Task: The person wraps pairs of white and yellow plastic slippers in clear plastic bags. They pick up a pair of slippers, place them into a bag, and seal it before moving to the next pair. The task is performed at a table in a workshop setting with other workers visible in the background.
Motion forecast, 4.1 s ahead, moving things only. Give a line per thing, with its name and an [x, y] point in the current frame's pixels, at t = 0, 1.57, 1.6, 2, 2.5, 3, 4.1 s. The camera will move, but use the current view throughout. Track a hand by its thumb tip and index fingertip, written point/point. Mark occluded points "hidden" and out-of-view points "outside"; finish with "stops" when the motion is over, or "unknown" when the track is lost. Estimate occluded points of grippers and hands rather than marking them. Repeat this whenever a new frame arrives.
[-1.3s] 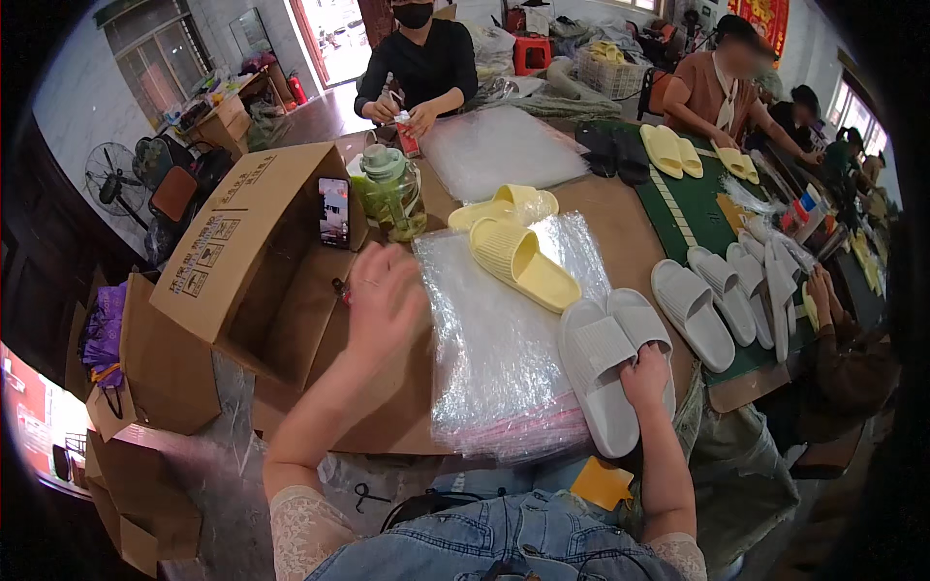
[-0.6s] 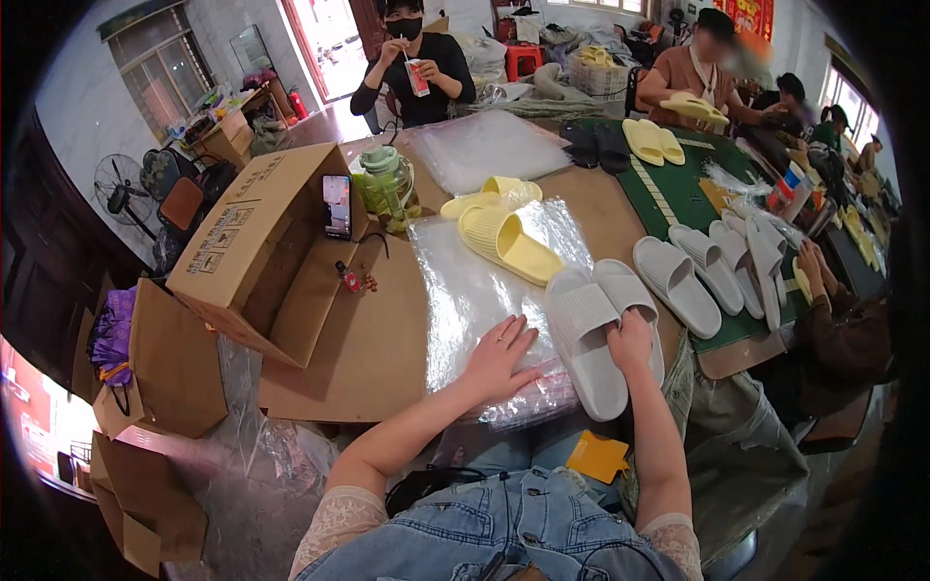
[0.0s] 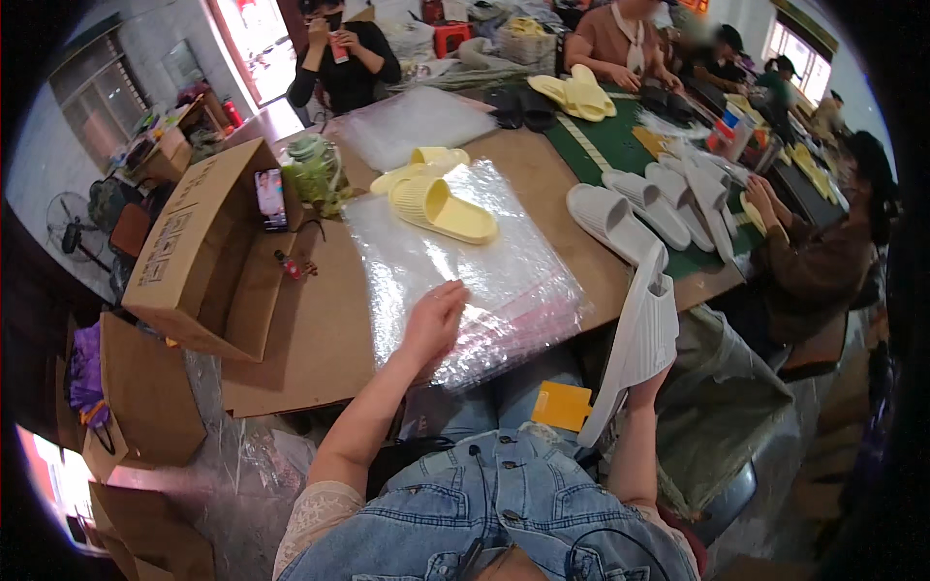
pair of white slippers: [636, 337] [500, 301] [503, 298] [517, 283] [651, 264] [728, 392] hidden
clear plastic bag: [465, 279] [505, 307] [507, 304] [518, 297] [646, 273] [727, 399] hidden
left hand: [462, 305]/[467, 293] [561, 401]/[568, 392] [563, 404]/[571, 395] [539, 398]/[548, 384] [471, 295]/[467, 275] [469, 305]/[467, 287] [468, 305]/[468, 290]
right hand: [643, 336]/[645, 319] [502, 301]/[515, 303] [504, 294]/[520, 297] [522, 283]/[532, 281] [651, 284]/[661, 278] [732, 410]/[739, 400] [653, 293]/[657, 286]

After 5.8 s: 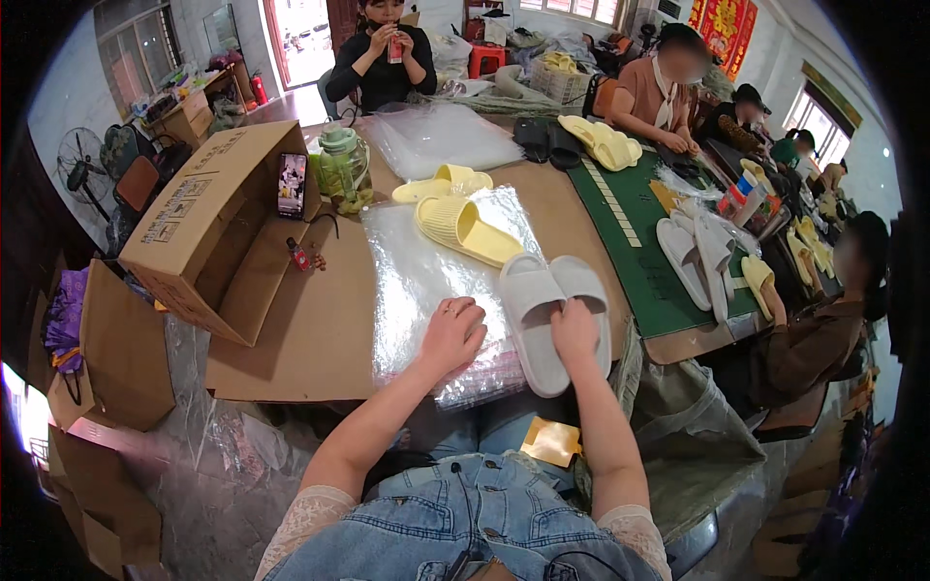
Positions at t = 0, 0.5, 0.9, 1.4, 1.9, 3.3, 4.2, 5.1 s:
pair of white slippers: [555, 320] [555, 321] [560, 319] [574, 357] [550, 378] [511, 320] stops
clear plastic bag: [450, 298] [450, 298] [447, 294] [454, 295] [450, 293] [512, 325] [505, 334] [508, 334]
left hand: [482, 329]/[481, 314] [468, 359]/[462, 325] [460, 337]/[455, 324] [452, 322]/[454, 314] [467, 312]/[462, 310] [538, 422]/[547, 414] [441, 282]/[437, 267] [438, 284]/[438, 274]
right hand: [557, 304]/[569, 308] [552, 304]/[565, 312] [561, 304]/[569, 313] [579, 355]/[586, 352] [556, 385]/[560, 367] [499, 318]/[510, 316] stops

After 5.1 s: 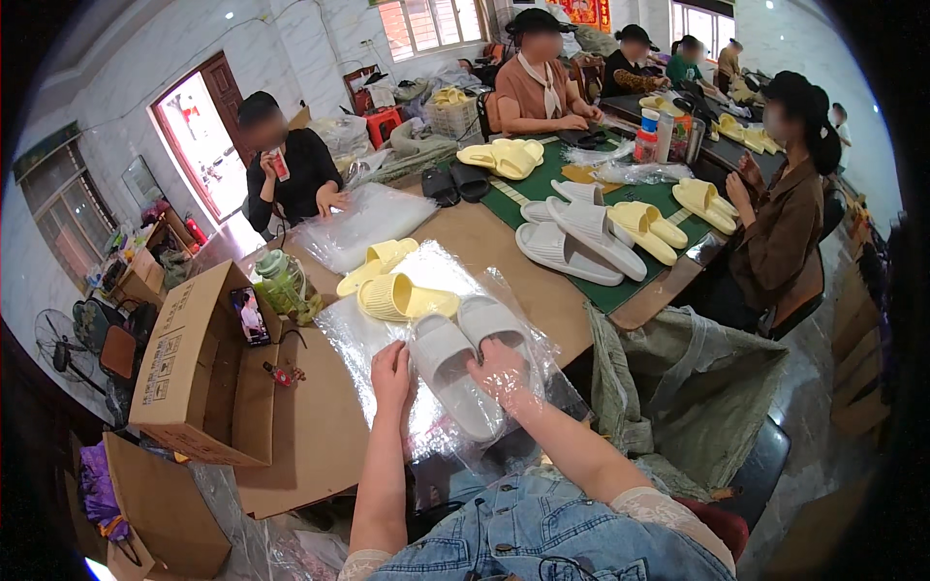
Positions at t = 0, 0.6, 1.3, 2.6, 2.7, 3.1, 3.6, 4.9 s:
pair of white slippers: [477, 362] [477, 361] [478, 365] [478, 365] [477, 364] [475, 369] [475, 371] [683, 434]
clear plastic bag: [485, 369] [486, 368] [487, 372] [487, 371] [487, 370] [483, 374] [483, 376] [687, 439]
right hand: [469, 360]/[484, 350] [469, 359]/[484, 350] [471, 361]/[487, 352] [471, 361]/[488, 354] [471, 361]/[488, 354] [506, 443]/[494, 412] [467, 369]/[490, 360] [681, 420]/[691, 420]

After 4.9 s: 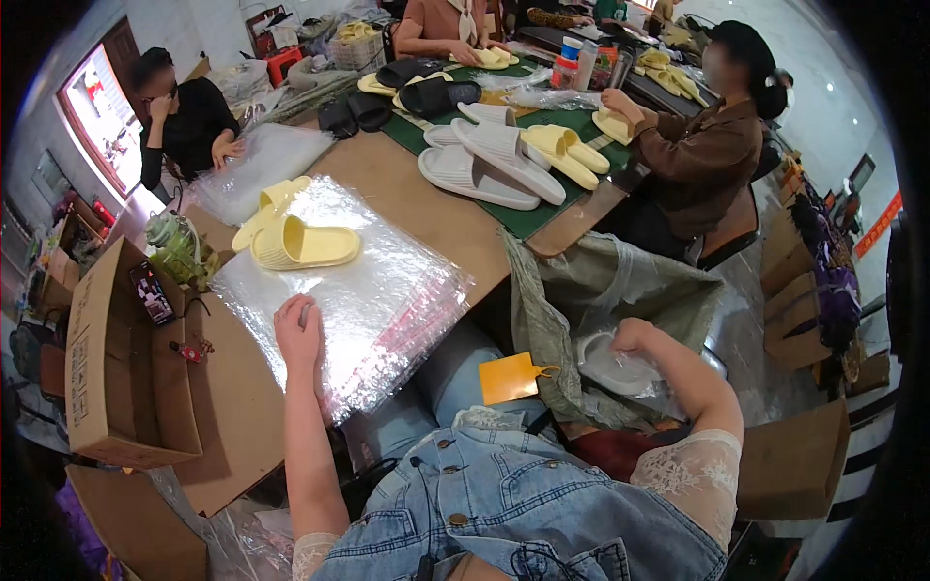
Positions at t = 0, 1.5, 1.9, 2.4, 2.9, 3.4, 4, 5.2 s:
pair of white slippers: [491, 168] [390, 248] [388, 256] [399, 262] [418, 296] [454, 289] [434, 369] [428, 318]
clear plastic bag: [346, 295] [346, 295] [346, 295] [346, 295] [346, 295] [324, 311] [333, 300] [379, 276]
left hand: [313, 311]/[310, 302] [318, 310]/[314, 301] [319, 311]/[314, 301] [320, 311]/[315, 301] [320, 311]/[314, 301] [368, 352]/[343, 319] [343, 314]/[343, 306] [369, 379]/[375, 363]
right hand: [613, 348]/[625, 348] [384, 277]/[389, 267] [386, 260]/[390, 239] [398, 247]/[411, 246] [416, 281]/[434, 281] [457, 280]/[469, 279] [444, 357]/[430, 345] [446, 347]/[440, 307]

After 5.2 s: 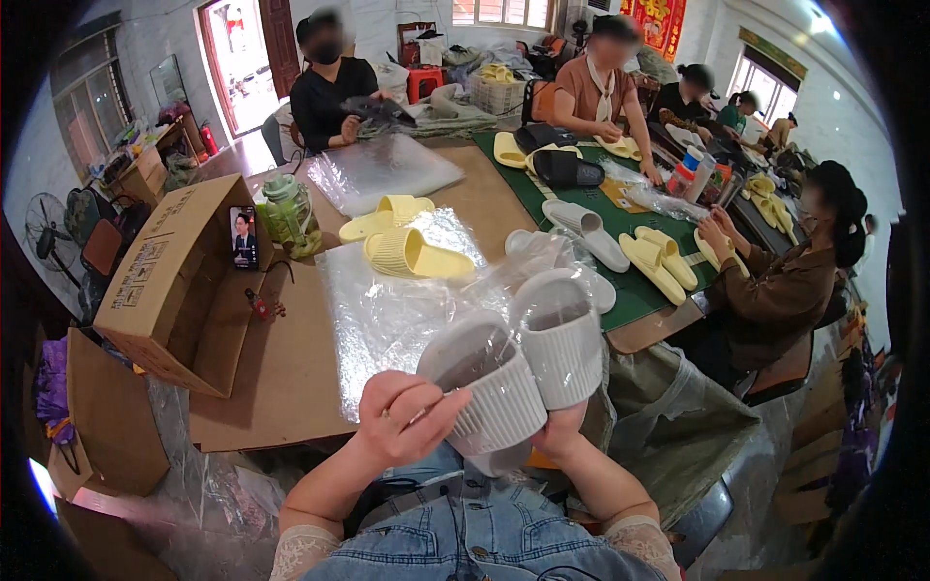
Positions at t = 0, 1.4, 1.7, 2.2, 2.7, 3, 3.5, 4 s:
pair of white slippers: [516, 370] [508, 383] [507, 375] [484, 385] [472, 383] [465, 382] [458, 370] [497, 345]
clear plastic bag: [487, 320] [484, 293] [468, 301] [453, 315] [457, 336] [456, 336] [464, 342] [501, 345]
left hand: [446, 403]/[463, 392] [440, 373]/[441, 345] [451, 403]/[458, 382] [437, 411]/[431, 376] [427, 442]/[417, 413] [486, 416]/[500, 368] [494, 411]/[509, 394] [524, 467]/[537, 424]
right hand: [515, 401]/[525, 365] [514, 371]/[516, 366] [514, 361]/[524, 371] [491, 370]/[503, 376] [475, 381]/[486, 385] [462, 382]/[469, 378] [457, 375]/[470, 376] [498, 342]/[509, 348]

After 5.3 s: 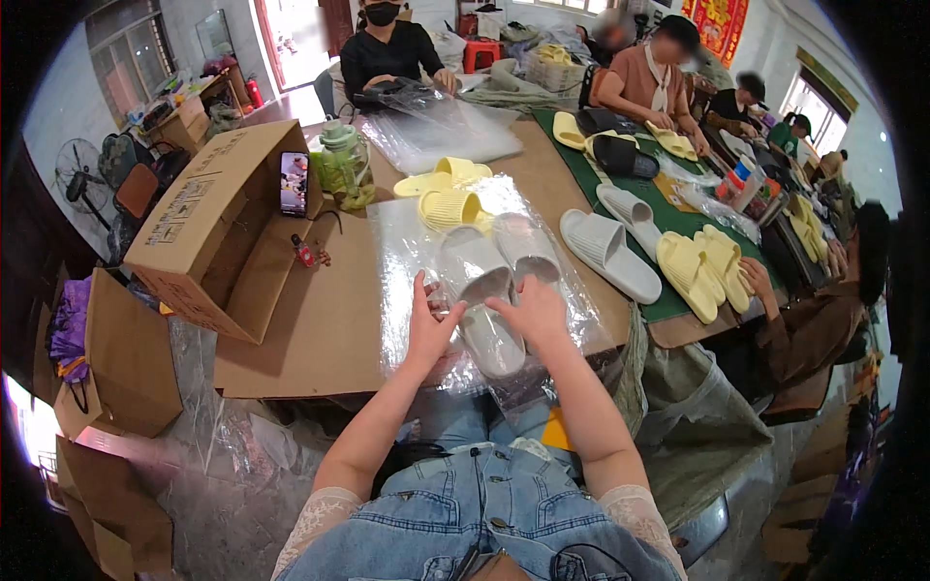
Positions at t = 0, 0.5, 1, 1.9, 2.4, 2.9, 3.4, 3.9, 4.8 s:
small brown snack piece: [323, 257] [323, 257] [322, 253] [482, 307] hidden hidden hidden hidden hidden
left hand: [463, 305]/[424, 272] [320, 268]/[318, 264] [318, 259]/[317, 265] [468, 306]/[473, 297] outside [571, 412]/[584, 380] [467, 296]/[447, 255] [457, 294]/[437, 254] [457, 294]/[439, 258]
right hand: [496, 299]/[524, 291] [494, 299]/[518, 296] [496, 300]/[518, 297] [496, 299]/[519, 295] [494, 299]/[518, 296] [490, 302]/[514, 300] [489, 299]/[513, 296] [448, 367]/[453, 345] unknown

